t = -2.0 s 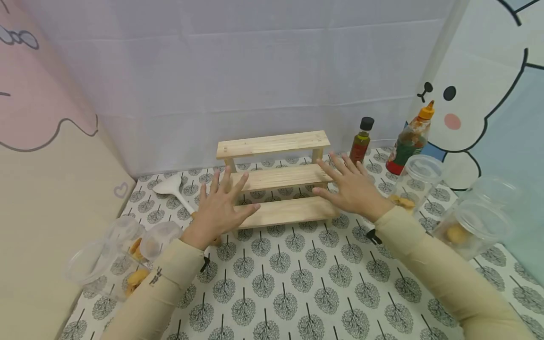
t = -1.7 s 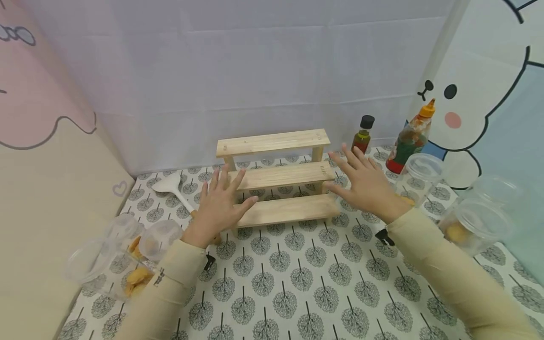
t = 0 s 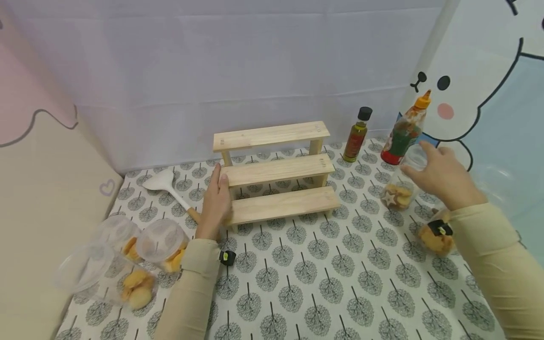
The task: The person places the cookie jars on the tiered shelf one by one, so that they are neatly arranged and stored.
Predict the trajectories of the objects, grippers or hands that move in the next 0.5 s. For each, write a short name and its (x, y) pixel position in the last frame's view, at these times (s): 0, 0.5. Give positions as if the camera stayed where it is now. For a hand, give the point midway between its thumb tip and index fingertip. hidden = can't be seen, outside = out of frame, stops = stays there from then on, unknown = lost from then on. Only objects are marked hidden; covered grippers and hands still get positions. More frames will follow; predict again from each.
clear jar with star and mixed cookies: (406, 180) (400, 159)
right hand: (409, 151) (402, 132)

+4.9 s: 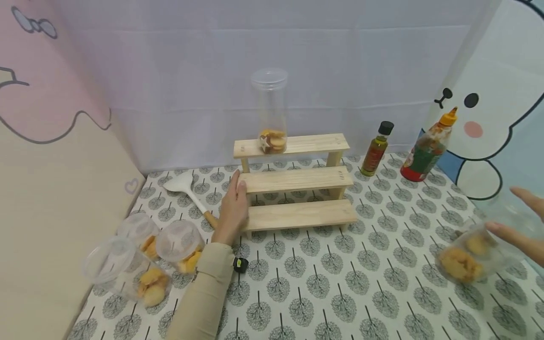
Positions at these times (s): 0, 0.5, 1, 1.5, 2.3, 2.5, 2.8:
clear jar with golden cookies: (482, 253) (482, 253) (482, 253) (484, 253) (474, 240) (454, 215) (419, 163)

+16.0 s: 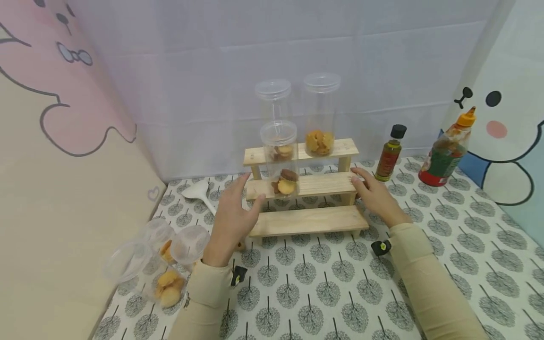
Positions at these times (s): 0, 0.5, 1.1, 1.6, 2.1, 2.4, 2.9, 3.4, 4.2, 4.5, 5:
clear jar with pale round cookies: (148, 277) (148, 277) (148, 277) (148, 277) (149, 279) (149, 278) (149, 280) (165, 301) (284, 235) (328, 209) (344, 174)
left hand: (254, 183) (195, 207) (136, 247) (142, 254) (144, 258) (144, 258) (143, 259) (157, 273) (282, 208) (335, 187) (360, 150)

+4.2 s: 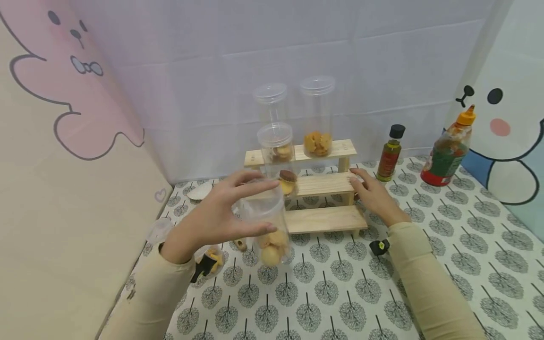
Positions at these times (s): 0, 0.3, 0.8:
clear jar with pale round cookies: (267, 229) (314, 206) (334, 173)
left hand: (275, 207) (326, 186) (352, 149)

